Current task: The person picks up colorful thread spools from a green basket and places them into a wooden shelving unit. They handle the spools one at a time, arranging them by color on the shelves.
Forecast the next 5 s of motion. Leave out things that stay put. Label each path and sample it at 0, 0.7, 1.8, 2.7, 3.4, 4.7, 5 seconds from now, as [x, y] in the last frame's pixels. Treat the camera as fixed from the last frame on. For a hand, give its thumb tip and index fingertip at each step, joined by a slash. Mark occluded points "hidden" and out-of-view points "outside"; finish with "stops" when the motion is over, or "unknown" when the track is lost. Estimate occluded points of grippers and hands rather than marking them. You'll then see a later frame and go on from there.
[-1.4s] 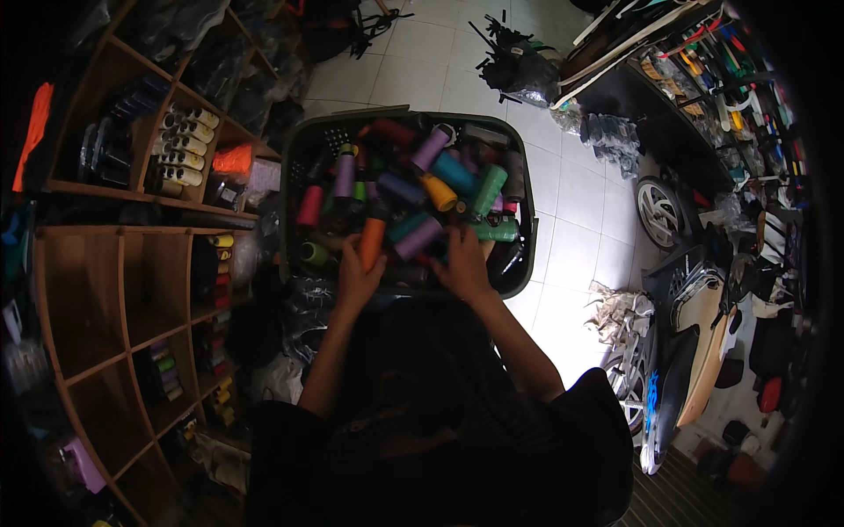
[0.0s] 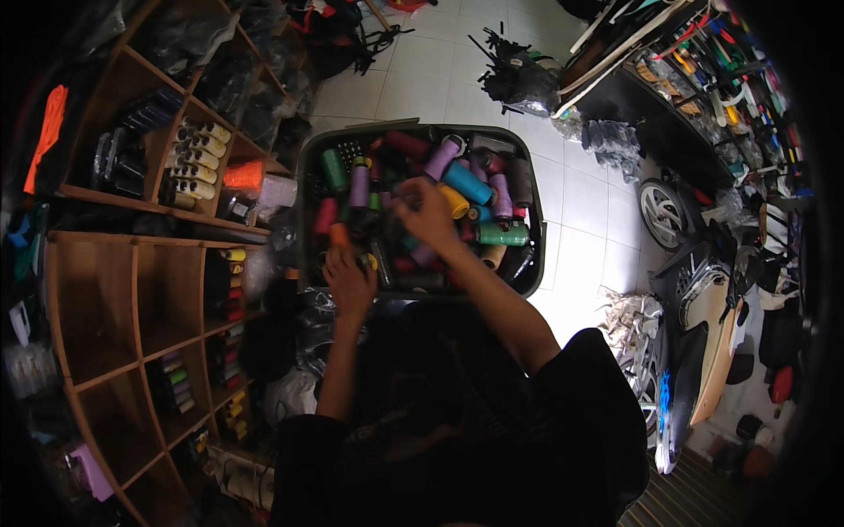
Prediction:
green thread spool: [502, 233] [502, 233] [502, 233] [502, 233] [503, 233] [319, 171] [325, 173]
dark olive thread spool: hidden [457, 199] [362, 190] [362, 184] stops
left hand: [369, 267]/[345, 245] [385, 252]/[373, 236] [360, 212]/[347, 184] [358, 201]/[345, 179] [434, 243]/[432, 230] [327, 189]/[306, 172] [349, 207]/[338, 188]
right hand: [395, 201]/[406, 188] [450, 224]/[461, 222] [500, 250]/[509, 255] [497, 269]/[502, 271] [499, 252]/[518, 233] [501, 259]/[528, 241] [492, 272]/[513, 257]

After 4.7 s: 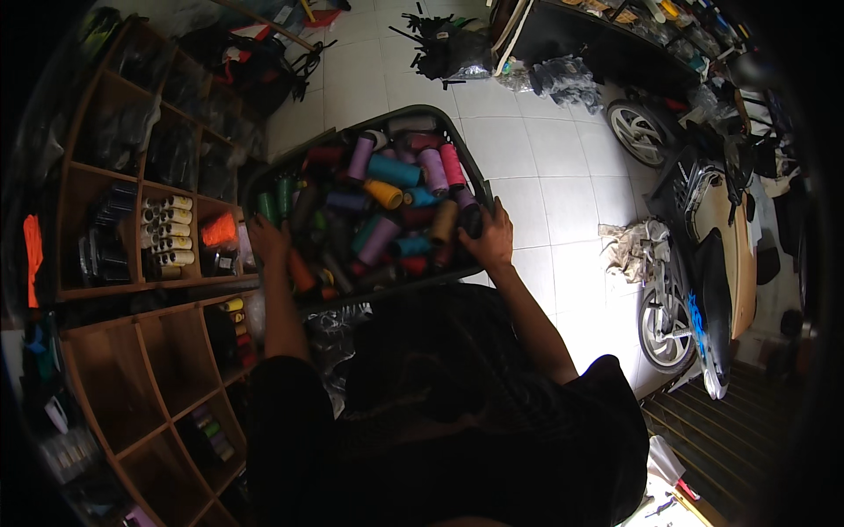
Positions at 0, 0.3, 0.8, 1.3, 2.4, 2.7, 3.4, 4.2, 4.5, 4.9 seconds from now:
lavender thread spool: hidden hidden hidden hidden [418, 217] [381, 240] [369, 259] [361, 264] stops
left hand: [281, 222]/[258, 213] [298, 232]/[282, 218] [415, 252]/[399, 227] [300, 214]/[275, 214] [397, 238]/[394, 226] [389, 245]/[381, 229] [360, 255]/[376, 246] [354, 257]/[368, 252] [353, 256]/[370, 249] [352, 256]/[360, 243]
right hand: [462, 232]/[483, 205] [454, 248]/[471, 226] [440, 215]/[450, 191] [463, 221]/[479, 200] [435, 239]/[441, 220] [442, 267]/[446, 257] [443, 256]/[449, 253] [454, 269]/[459, 266] stops

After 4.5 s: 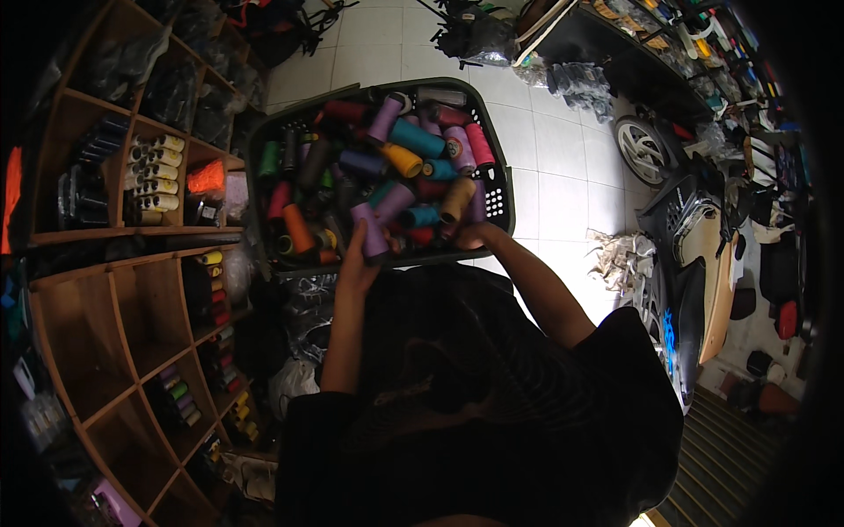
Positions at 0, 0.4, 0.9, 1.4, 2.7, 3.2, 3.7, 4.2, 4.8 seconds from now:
lavender thread spool: [369, 229] [365, 228] [357, 225] [371, 220] [393, 211] [404, 213] [406, 216] [411, 209] [373, 212]
slim dark gray thread spool: hidden hidden hidden [481, 222] [445, 228] [447, 227] [451, 233] [452, 218] [482, 210]
left hand: [360, 220]/[378, 215] [361, 220]/[368, 208] [352, 217]/[362, 206] [368, 212]/[381, 208] [431, 232]/[416, 203] [435, 235]/[421, 204] [436, 234]/[419, 212] [442, 225]/[427, 207] [402, 213]/[389, 206]
right hand: [453, 248]/[457, 244] [453, 244]/[458, 240] [462, 234]/[467, 231] [501, 220]/[505, 213] [431, 246]/[449, 208] [434, 242]/[447, 209] [438, 248]/[449, 216] [449, 235]/[460, 205] [483, 211]/[499, 199]

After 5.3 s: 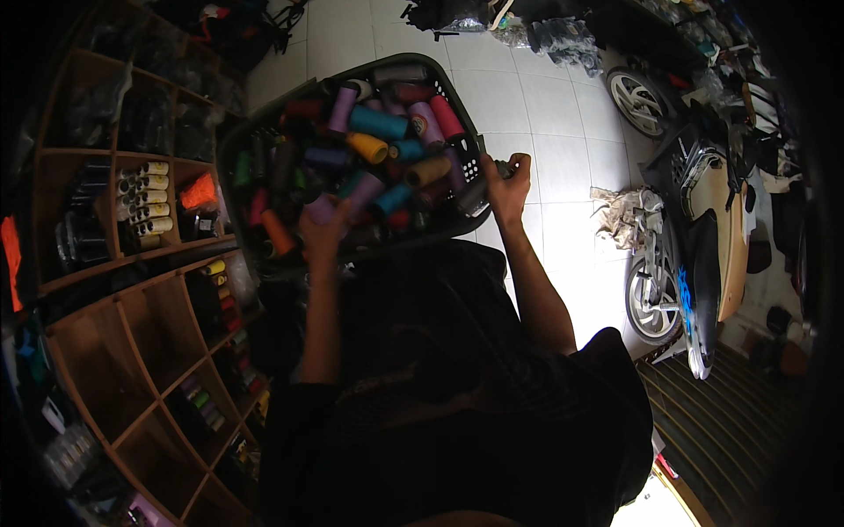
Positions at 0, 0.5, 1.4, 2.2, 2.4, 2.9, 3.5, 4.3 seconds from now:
lavender thread spool: [322, 209] [293, 222] [282, 237] [259, 259] [264, 252] [269, 232] [283, 203] [372, 198]
slim dark gray thread spool: [483, 188] [481, 189] [501, 174] [509, 171] [478, 186] [471, 193] [459, 200] hidden
left hand: [346, 199]/[332, 199] [316, 211]/[294, 207] [302, 223]/[287, 224] [275, 240]/[264, 244] [282, 236]/[270, 239] [287, 217]/[276, 217] [303, 195]/[288, 190] [392, 206]/[367, 186]
right hand: [485, 156]/[508, 163] [486, 158]/[504, 167] [491, 155]/[497, 164] [498, 155]/[503, 166] [464, 173]/[477, 181] [457, 189]/[475, 188] [447, 200]/[463, 193] [455, 197]/[461, 178]

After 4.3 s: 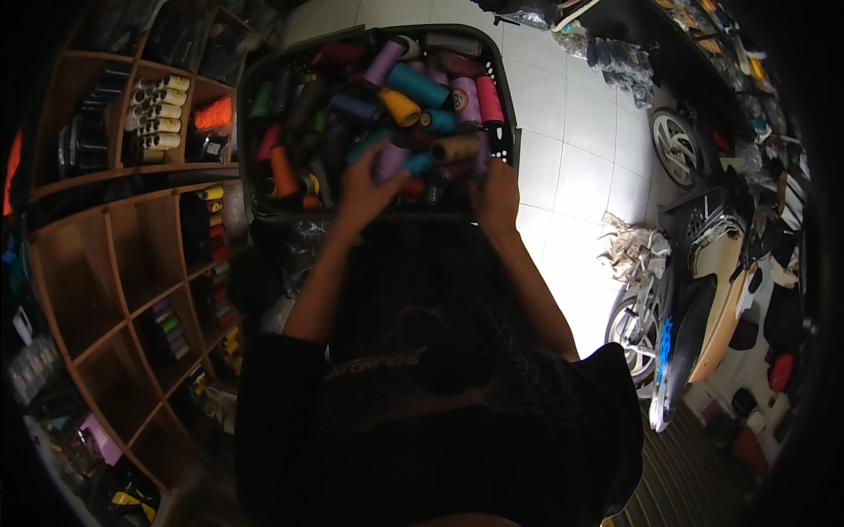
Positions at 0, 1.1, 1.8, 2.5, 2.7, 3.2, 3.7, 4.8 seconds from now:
lavender thread spool: [389, 161] [326, 121] stops
mauve thread spool: hidden [460, 93] [432, 65] [437, 71] stops
large gray thread spool: [367, 200] [367, 200] [382, 195] [291, 153] [286, 162] [300, 157] [317, 157] [318, 66]
red thread spool: hidden [395, 183] [395, 183] [395, 183] [388, 179] [458, 160] [492, 106] [484, 94]
small turquoise thread spool: [418, 163] [439, 152] [444, 122] [443, 108] stops
left hand: [408, 174]/[387, 146] [331, 142]/[314, 102] [381, 213]/[392, 180] [273, 168]/[273, 149] [285, 179]/[287, 152] [318, 175]/[295, 156] [337, 175]/[308, 158] [310, 90]/[325, 54]
right hand: [473, 182]/[485, 164] [431, 131]/[472, 90] [417, 112]/[453, 55] [392, 136]/[406, 120] [398, 197]/[402, 174] [455, 171]/[471, 159] [479, 114]/[509, 112] [486, 179]/[496, 171]

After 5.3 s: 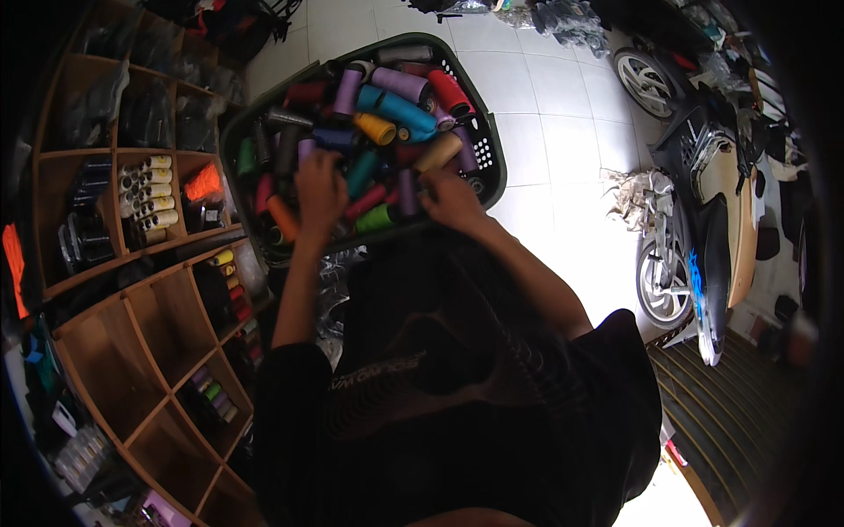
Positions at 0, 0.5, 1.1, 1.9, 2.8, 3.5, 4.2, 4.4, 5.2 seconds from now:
pink thread spool: [365, 202] [361, 202] [356, 202] [310, 227] [356, 239] [355, 252] [355, 252] [354, 252] [344, 247]
left hand: [336, 176]/[337, 154] [379, 202]/[382, 182] [353, 210]/[332, 198] [289, 233]/[296, 225] [368, 251]/[356, 216] [368, 256]/[354, 229] [369, 255]/[354, 229] [369, 254]/[355, 227] [362, 243]/[345, 223]
right hand: [423, 194]/[423, 180] [407, 209]/[399, 193] [395, 195]/[391, 187] [396, 201]/[389, 196] [374, 214]/[386, 212] [364, 209]/[377, 206] [364, 209]/[381, 194] [362, 205]/[374, 194] [404, 185]/[412, 180]

